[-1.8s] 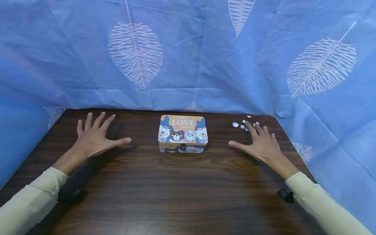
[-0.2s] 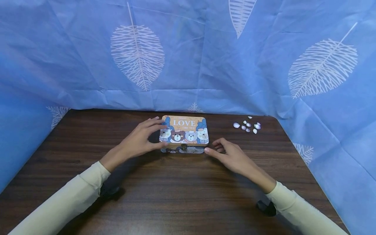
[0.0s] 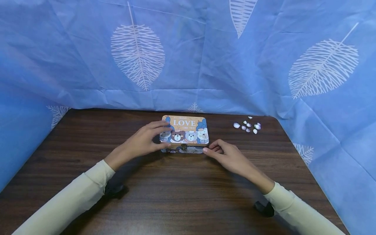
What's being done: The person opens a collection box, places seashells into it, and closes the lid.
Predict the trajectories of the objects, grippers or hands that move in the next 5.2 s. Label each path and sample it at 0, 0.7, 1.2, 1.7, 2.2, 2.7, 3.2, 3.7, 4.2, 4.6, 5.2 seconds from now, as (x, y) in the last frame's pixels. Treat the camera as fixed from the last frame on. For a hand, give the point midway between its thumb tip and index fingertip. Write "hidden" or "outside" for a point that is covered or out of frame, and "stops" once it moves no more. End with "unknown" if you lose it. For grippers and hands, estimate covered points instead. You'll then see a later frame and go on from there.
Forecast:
tin box with cartoon bear lid: (184, 134) (184, 134) (184, 134) (185, 134) (185, 134) (186, 134) (186, 134) (187, 136) (190, 137) stops
left hand: (175, 137) (178, 140) (178, 141) (178, 139) (178, 138) (178, 134) (177, 132) (178, 129) (181, 124) (182, 119) (175, 106)
right hand: (211, 149) (197, 156) (192, 157) (193, 158) (194, 157) (199, 154) (216, 139) (215, 129) (220, 125) (222, 121) (222, 111)

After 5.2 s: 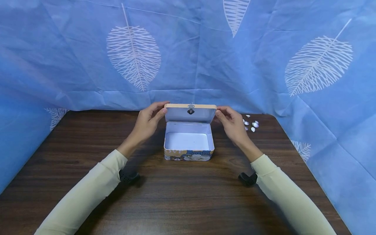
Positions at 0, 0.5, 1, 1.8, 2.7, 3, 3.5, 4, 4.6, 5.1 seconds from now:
left hand: (172, 106) (171, 103) (171, 102) (171, 108) (171, 113) (169, 114) (166, 119) (166, 126) (171, 132) (173, 134)
right hand: (219, 110) (218, 108) (218, 107) (216, 108) (213, 115) (216, 117) (226, 122) (238, 123) (250, 124) (259, 126)

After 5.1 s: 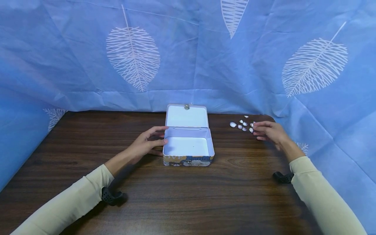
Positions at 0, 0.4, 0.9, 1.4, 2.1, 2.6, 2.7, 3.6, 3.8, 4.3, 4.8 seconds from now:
small white seashell: (251, 130) (251, 130) (251, 130) (251, 130) (250, 129) (248, 127) (247, 127) (233, 127) (230, 126) (217, 124) (202, 123)
right hand: (257, 126) (257, 129) (256, 131) (255, 131) (256, 130) (253, 128) (252, 128) (237, 127) (234, 126) (221, 124) (206, 124)

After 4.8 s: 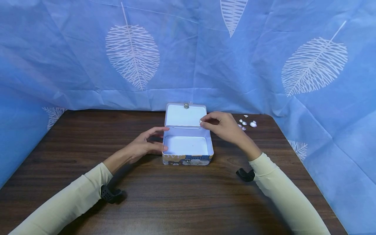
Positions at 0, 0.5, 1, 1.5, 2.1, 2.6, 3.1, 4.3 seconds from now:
small white seashell: (201, 122) (190, 127) (189, 140) stops
right hand: (205, 123) (195, 129) (192, 129) (197, 130) (209, 129) (223, 128) (238, 125) (248, 128)

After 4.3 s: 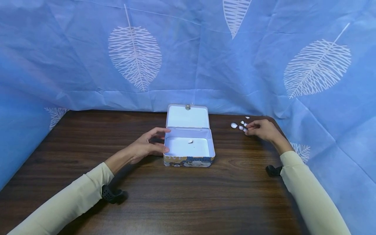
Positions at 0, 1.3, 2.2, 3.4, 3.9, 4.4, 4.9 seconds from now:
small purplish seashell: (245, 130) (244, 131) (243, 126) (221, 127) (209, 129) (198, 132) (183, 142)
right hand: (250, 130) (249, 131) (247, 125) (225, 127) (213, 129) (202, 132) (198, 134)

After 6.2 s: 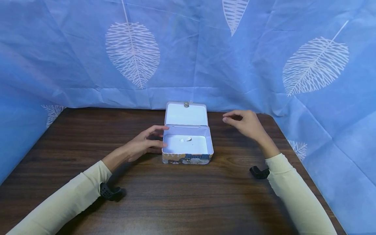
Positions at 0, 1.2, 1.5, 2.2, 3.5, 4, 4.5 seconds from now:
larger white seashell: (253, 124) (253, 124) (253, 124) (253, 124) (252, 122) (242, 122) (230, 121)
right hand: (227, 118) (255, 120) (260, 123) (259, 126) (257, 125) (247, 125) (236, 124)

